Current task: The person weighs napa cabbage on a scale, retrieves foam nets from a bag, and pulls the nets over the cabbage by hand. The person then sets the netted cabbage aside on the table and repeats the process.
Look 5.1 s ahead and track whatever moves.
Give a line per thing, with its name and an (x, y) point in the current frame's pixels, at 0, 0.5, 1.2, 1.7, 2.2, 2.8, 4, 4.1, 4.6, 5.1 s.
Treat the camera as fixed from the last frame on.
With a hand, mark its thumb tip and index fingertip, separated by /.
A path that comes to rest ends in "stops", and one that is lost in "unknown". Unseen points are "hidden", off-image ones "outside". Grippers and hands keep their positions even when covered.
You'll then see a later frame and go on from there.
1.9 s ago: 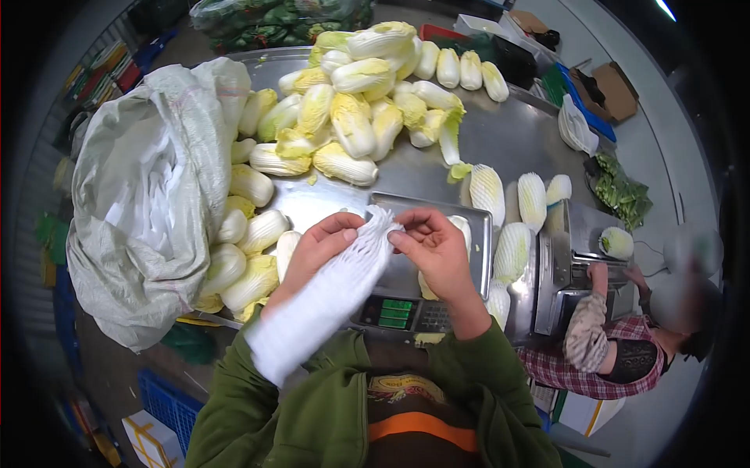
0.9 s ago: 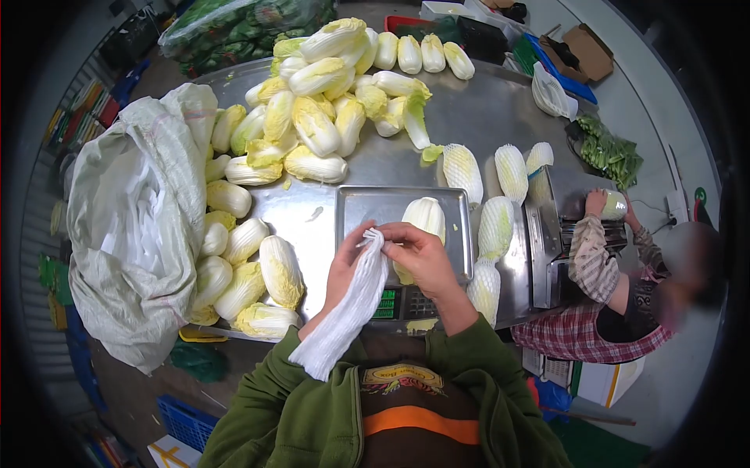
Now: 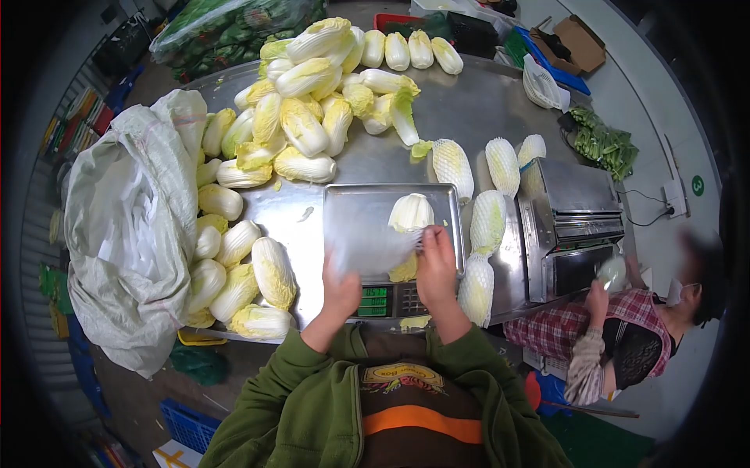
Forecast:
white foam net sleeve: (373, 250) (420, 221) (413, 250) (399, 247) (401, 240) (403, 244) (527, 255) (530, 250) (510, 244) (515, 247)
yellow-white napa cabbage: (409, 234) (409, 234) (414, 232) (398, 241) (402, 239) (403, 243) (528, 254) (531, 248) (510, 243) (515, 246)
pale green napa cabbage: (238, 132) (238, 132) (238, 132) (238, 132) (238, 132) (238, 132) (245, 121) (249, 119) (226, 118) (407, 240)
left hand: (357, 249)/(357, 238) (394, 214)/(391, 214) (388, 207)/(384, 218) (377, 236)/(383, 238) (377, 265)/(367, 259) (377, 243)/(369, 236) (247, 125)/(236, 109) (254, 124)/(242, 107) (229, 119)/(215, 107) (298, 213)/(288, 181)
right hand: (421, 233)/(416, 226) (461, 202)/(447, 199) (432, 206)/(431, 216) (426, 219)/(414, 228) (427, 269)/(436, 254) (470, 251)/(473, 235) (536, 257)/(527, 256) (531, 243)/(527, 248) (504, 216)/(524, 205) (411, 242)/(416, 218)

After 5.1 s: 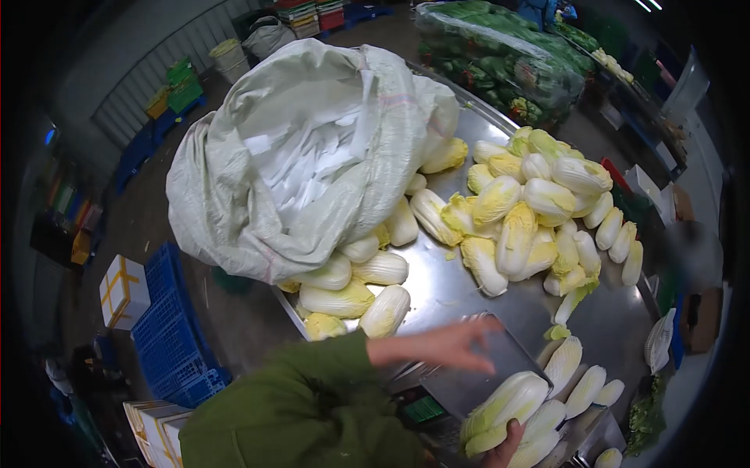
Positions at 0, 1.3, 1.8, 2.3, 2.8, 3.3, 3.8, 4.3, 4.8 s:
white foam net sleeve: hidden (459, 446) (496, 411) (485, 442) (481, 444) (512, 392) (499, 412) (497, 422) (471, 425)
pale green napa cabbage: (504, 413) (522, 434) (522, 434) (522, 434) (522, 434) (522, 434) (520, 429) (515, 430) (485, 432)
left hand: (487, 358)/(496, 314) (517, 430)/(521, 420) (520, 424)/(528, 415) (509, 436)/(512, 422) (511, 417)/(511, 418) (504, 387)/(497, 390) (516, 395)/(514, 402) (521, 397)/(513, 405) (490, 391)/(482, 397)
right hand: (508, 422)/(521, 399) (513, 443)/(542, 424) (516, 431)/(524, 421) (527, 431)/(539, 422) (516, 444)/(508, 428) (530, 393)/(529, 394) (537, 413)/(525, 411) (536, 405)/(526, 410) (511, 404)/(505, 411)

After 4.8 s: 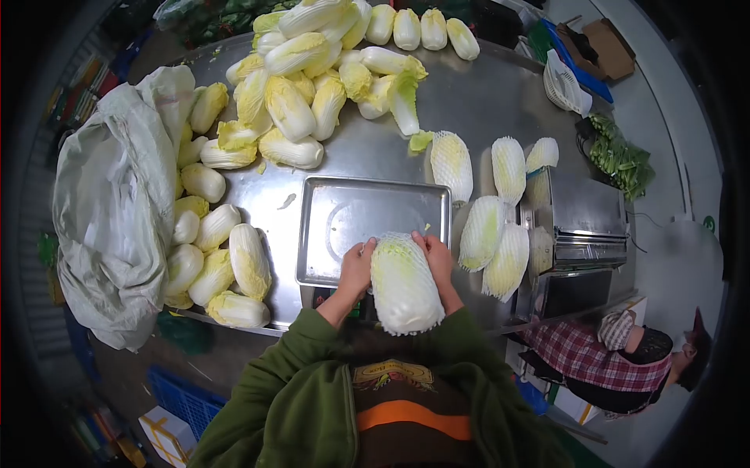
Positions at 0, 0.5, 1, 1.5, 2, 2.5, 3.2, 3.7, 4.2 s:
white foam net sleeve: (404, 284) (395, 342) (362, 251) (360, 252) (486, 303) stops
pale green napa cabbage: (404, 283) (396, 345) (360, 257) (360, 254) (485, 305) (488, 300) stops
green-leafed napa cabbage: hidden hidden hidden hidden (190, 151) (190, 151) (187, 129) (280, 238) (332, 255)
large white woven sack: (120, 205) (120, 205) (120, 205) (120, 205) (120, 205) (120, 205) (120, 205) (120, 205) (106, 196)
left hand: (374, 242)/(376, 254) (365, 311)/(367, 280) (349, 240)/(365, 243) (350, 238)/(365, 241) (407, 280)/(393, 245) (208, 168)/(200, 159) (186, 132)/(184, 123) (251, 211)/(273, 195) (127, 186)/(116, 163)
right hand: (413, 238)/(419, 248) (413, 290)/(404, 292) (406, 295)/(399, 297) (406, 275)/(404, 267) (492, 320)/(481, 305) (506, 307)/(521, 303) (450, 235)/(464, 222) (292, 251)/(304, 217) (344, 257)/(346, 242)

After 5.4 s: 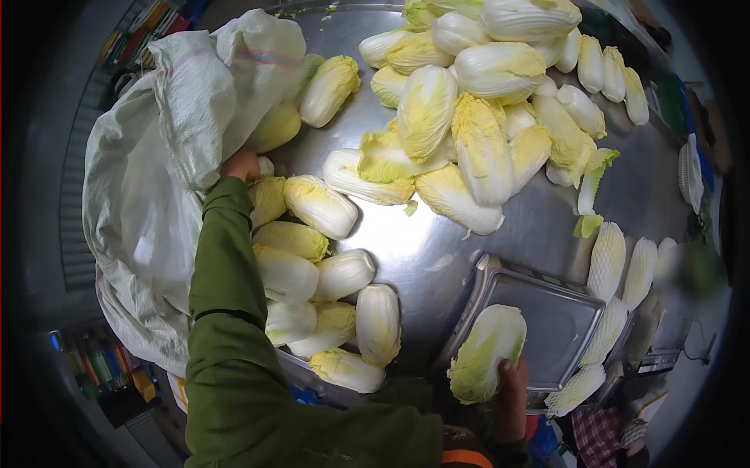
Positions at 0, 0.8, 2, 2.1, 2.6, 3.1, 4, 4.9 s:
green-leafed napa cabbage: (487, 353) (492, 362) (544, 362) (542, 362) (539, 353) (542, 380) (541, 377) (503, 439)
small slender napa cabbage: (260, 168) (260, 162) (498, 336) (500, 339) (504, 337) (512, 356) (498, 341) (498, 341)
large white woven sack: (170, 187) (178, 209) stops
outer cabbage leaf: hidden hidden hidden hidden hidden hidden (567, 313) (38, 267)
left hand: (254, 174)/(253, 160) (266, 168)/(255, 143) (520, 355)/(497, 325) (525, 371)/(500, 331) (521, 369)/(500, 333) (535, 395)/(536, 372) (550, 372)/(566, 354) (74, 287)/(83, 262)
right hand: (506, 364)/(497, 339) (508, 372)/(504, 346) (540, 375)/(576, 340) (534, 375)/(576, 342) (536, 373)/(563, 335) (548, 377)/(567, 347) (586, 314)/(585, 301) (481, 406)/(480, 383)

